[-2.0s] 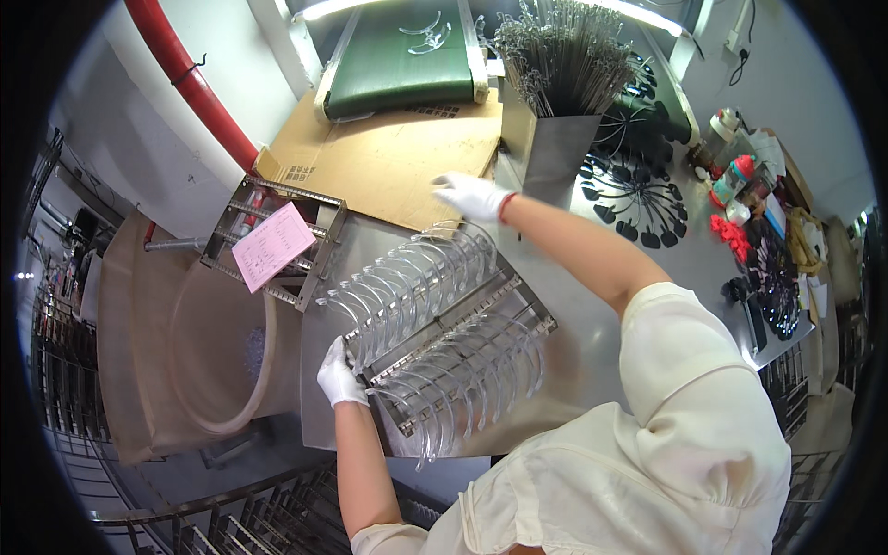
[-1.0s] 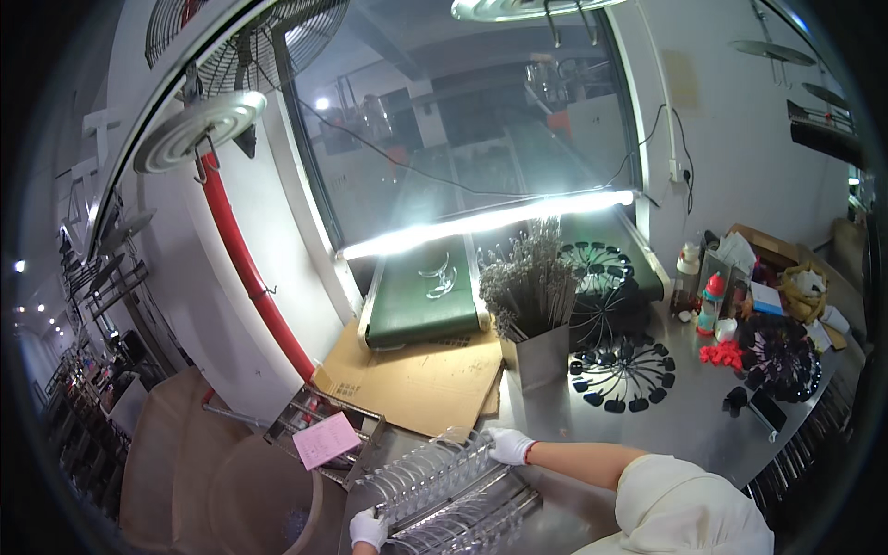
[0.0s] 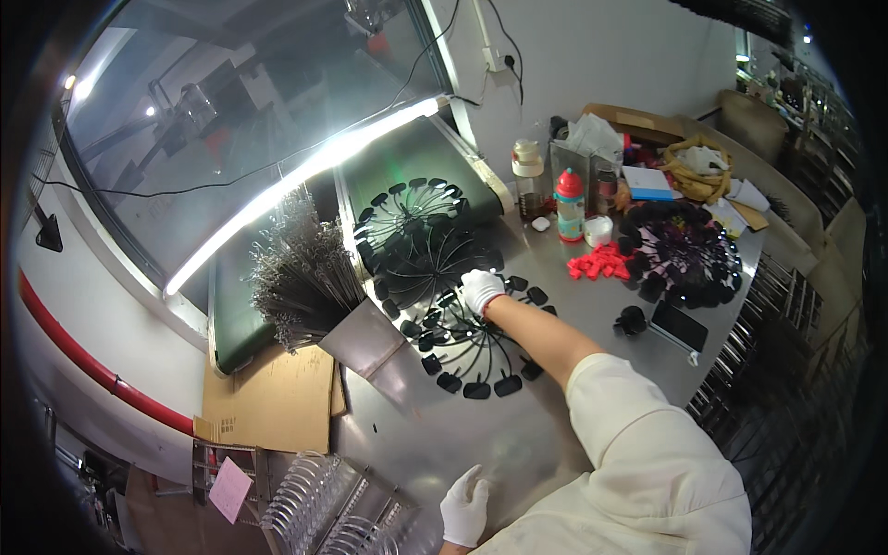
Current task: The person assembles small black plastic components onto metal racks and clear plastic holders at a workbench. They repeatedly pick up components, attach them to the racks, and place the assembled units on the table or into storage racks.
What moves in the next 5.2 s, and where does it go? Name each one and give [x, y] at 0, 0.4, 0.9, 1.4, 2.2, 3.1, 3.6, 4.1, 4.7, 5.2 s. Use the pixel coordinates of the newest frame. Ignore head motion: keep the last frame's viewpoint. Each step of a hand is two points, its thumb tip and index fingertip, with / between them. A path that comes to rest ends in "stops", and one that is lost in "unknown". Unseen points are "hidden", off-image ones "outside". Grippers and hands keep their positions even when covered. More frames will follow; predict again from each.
spoked wheel of black lenses: [436, 275] [439, 260] [422, 239] [474, 376] [364, 459] [443, 471] [444, 477] [474, 427] [469, 408] [466, 420]
spoked wheel of black lenses: [409, 218] [409, 218] [415, 224] [500, 387] [370, 460] [456, 509] [461, 516] hidden hidden hidden
spoked wheel of black lenses: [483, 334] [483, 334] [483, 334] [483, 334] [488, 334] [446, 456] [442, 462] hidden hidden hidden
left hand: [483, 482]/[476, 466] [486, 476]/[482, 466] [487, 480]/[483, 470] [542, 423]/[537, 398] [370, 464]/[345, 427] [469, 485]/[431, 412] [497, 496]/[451, 418] [551, 439]/[522, 358] [562, 448]/[557, 362] [539, 473]/[551, 390]
right hand: [464, 286]/[467, 285] [466, 267]/[465, 266] [435, 243]/[436, 246] [514, 401]/[508, 374] [497, 331]/[500, 326] [503, 466]/[484, 423] [477, 491]/[459, 453] [497, 404]/[477, 382] [514, 398]/[495, 355] [551, 414]/[544, 415]

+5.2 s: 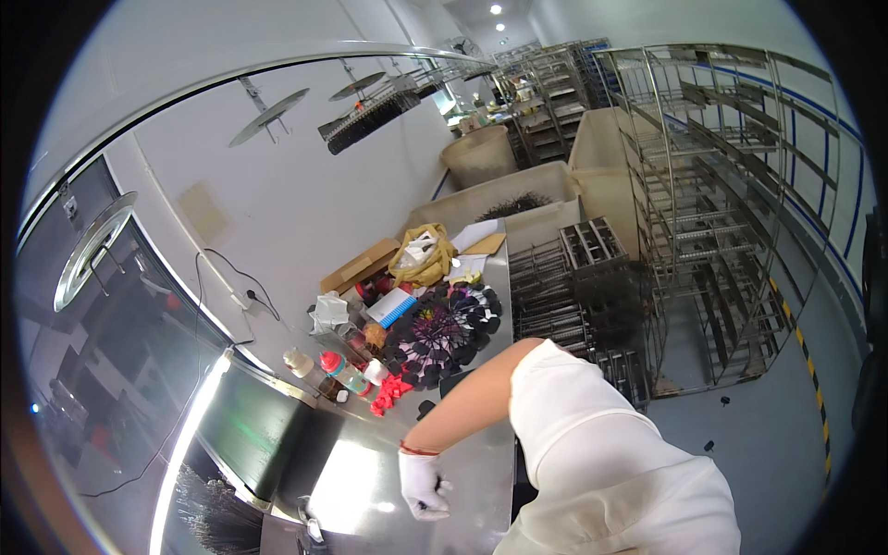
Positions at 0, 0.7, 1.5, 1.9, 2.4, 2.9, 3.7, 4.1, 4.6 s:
spoked wheel of black lenses: [308, 534] outside outside [340, 544] outside outside outside [346, 551] [343, 538]
small stack of black lenses: hidden hidden hidden hidden [311, 509] [358, 461] [404, 411] stops
left hand: [389, 544]/[353, 498] outside/[315, 541] outside/[374, 554] [355, 552]/[300, 516] outside/[353, 534] outside [320, 547]/[327, 533] [339, 538]/[333, 523] [342, 523]/[342, 522]
right hand: [405, 509]/[403, 512] [430, 482]/[423, 489] [321, 495]/[305, 508] [453, 480]/[446, 490] [333, 519]/[317, 517] [402, 413]/[398, 403] [390, 526]/[380, 524] [399, 540]/[392, 536] [412, 545]/[402, 539]

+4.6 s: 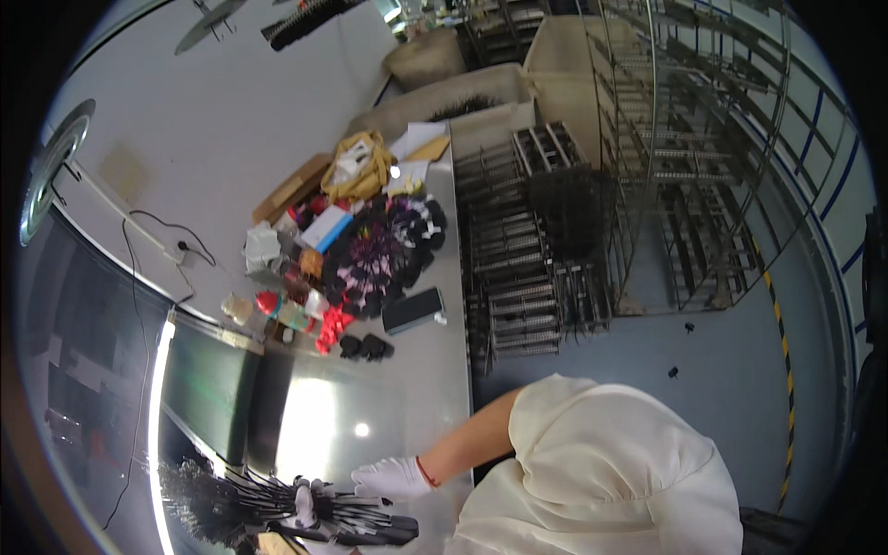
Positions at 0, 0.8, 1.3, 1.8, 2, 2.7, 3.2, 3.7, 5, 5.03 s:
spoked wheel of black lenses: [308, 505] [303, 496] [332, 438] [384, 367] [350, 364] [353, 390] [252, 462] hidden hidden hidden
thick stack of black lenses: hidden hidden hidden hidden hidden [442, 420] [439, 425] [447, 355] [515, 356] [517, 358]
left hand: [303, 490]/[303, 486] [298, 484]/[279, 458] [365, 435]/[311, 407] [375, 386]/[342, 330] [346, 391]/[310, 335] [345, 385]/[352, 357] [233, 434]/[219, 428] [411, 346]/[429, 366] [512, 366]/[517, 343] [512, 364]/[515, 346]
right hand: [379, 496]/[368, 491] [379, 503]/[365, 501] [396, 479]/[391, 472] [416, 423]/[407, 434] [415, 409]/[406, 433] [421, 421]/[412, 441] [425, 433]/[410, 430] [435, 357]/[426, 351] [484, 262]/[484, 253] [478, 275]/[475, 264]

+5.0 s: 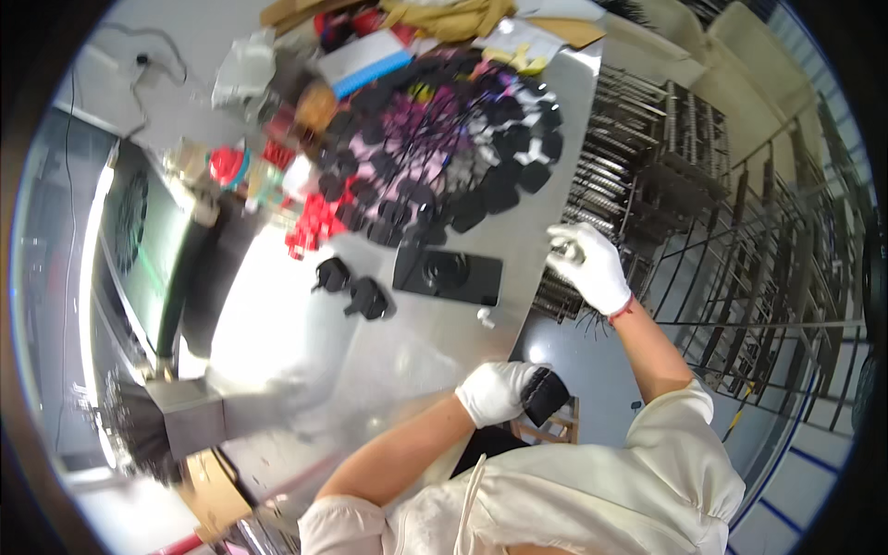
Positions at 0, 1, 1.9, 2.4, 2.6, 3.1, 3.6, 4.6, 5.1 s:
thick stack of black lenses: [544, 395] [551, 380] [502, 372] [496, 371] [503, 371] [464, 343] [257, 548] [338, 510] [339, 502]
slotted metal rack: [694, 132] [694, 132] [691, 139] [692, 154] [696, 137] [788, 270] [274, 530] [319, 482] [318, 480]
left hand: [533, 398]/[549, 379] [538, 377]/[538, 363] [515, 361]/[530, 342] [504, 364]/[514, 347] [512, 364]/[520, 344] [473, 355]/[485, 347] [252, 536]/[253, 520] [352, 515]/[354, 508] [364, 505]/[367, 492]
right hand: [553, 256]/[556, 236] [429, 271]/[427, 263] [654, 169]/[657, 165] [671, 169]/[670, 172] [681, 162]/[687, 159] [856, 295]/[838, 197] outside/[356, 545] [379, 506]/[325, 482] [350, 540]/[304, 504]

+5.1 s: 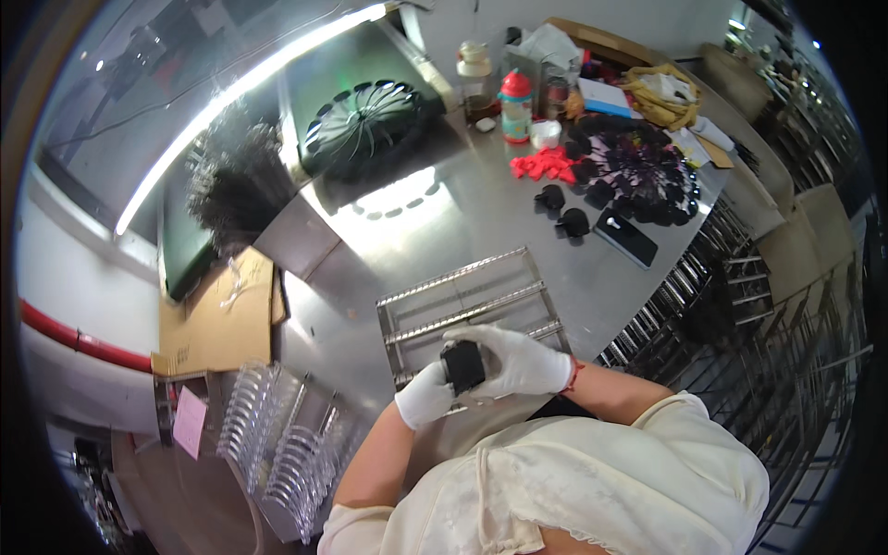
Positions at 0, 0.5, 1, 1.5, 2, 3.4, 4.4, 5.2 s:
thick stack of black lenses: [463, 365] [421, 295] [351, 300] [386, 298] [390, 296] [447, 246] [438, 253] [463, 275]
left hand: [462, 392]/[484, 373] [413, 357]/[422, 344] [432, 375]/[432, 360] [415, 367]/[416, 356] [415, 372]/[420, 362] [434, 316]/[413, 281] [418, 314]/[396, 267] [422, 312]/[399, 262]
right hand: [466, 402]/[445, 341] [458, 306]/[426, 273] [389, 323]/[379, 308] [390, 326]/[380, 315] [425, 320]/[402, 303] [482, 283]/[470, 247] [530, 275]/[511, 244] [524, 392]/[529, 373]

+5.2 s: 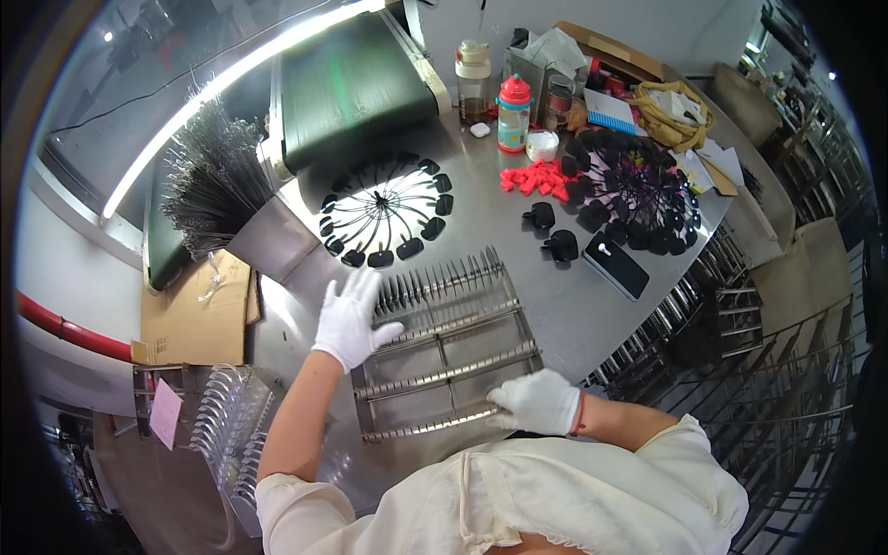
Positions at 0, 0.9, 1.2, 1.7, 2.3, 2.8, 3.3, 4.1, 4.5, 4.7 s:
thick stack of black lenses: [437, 283] [437, 283] [437, 283] [437, 283] [437, 283] [437, 283] [447, 303] [431, 289] [420, 295] [408, 302]
slotted metal rack: [444, 354] [448, 384] [442, 379] [448, 383] [477, 395] [468, 390] [466, 373] [455, 356] stops
thin metal rod: hidden hidden hidden [299, 357] [342, 315] [431, 316] hidden hidden hidden hidden
left hand: [399, 325]/[380, 271] [267, 261]/[254, 254] [243, 170]/[236, 176] [232, 342]/[241, 341] [283, 297]/[294, 300] [342, 330]/[354, 331] [352, 318]/[368, 328] [352, 332]/[338, 317] stops
right hand: [493, 419]/[501, 400] [519, 427]/[536, 409] [523, 427]/[539, 413] [527, 433]/[543, 417] [555, 439]/[577, 427] [546, 436]/[572, 422] [528, 432]/[548, 416] [489, 249]/[491, 250] [470, 263]/[472, 246] [461, 263]/[463, 249]

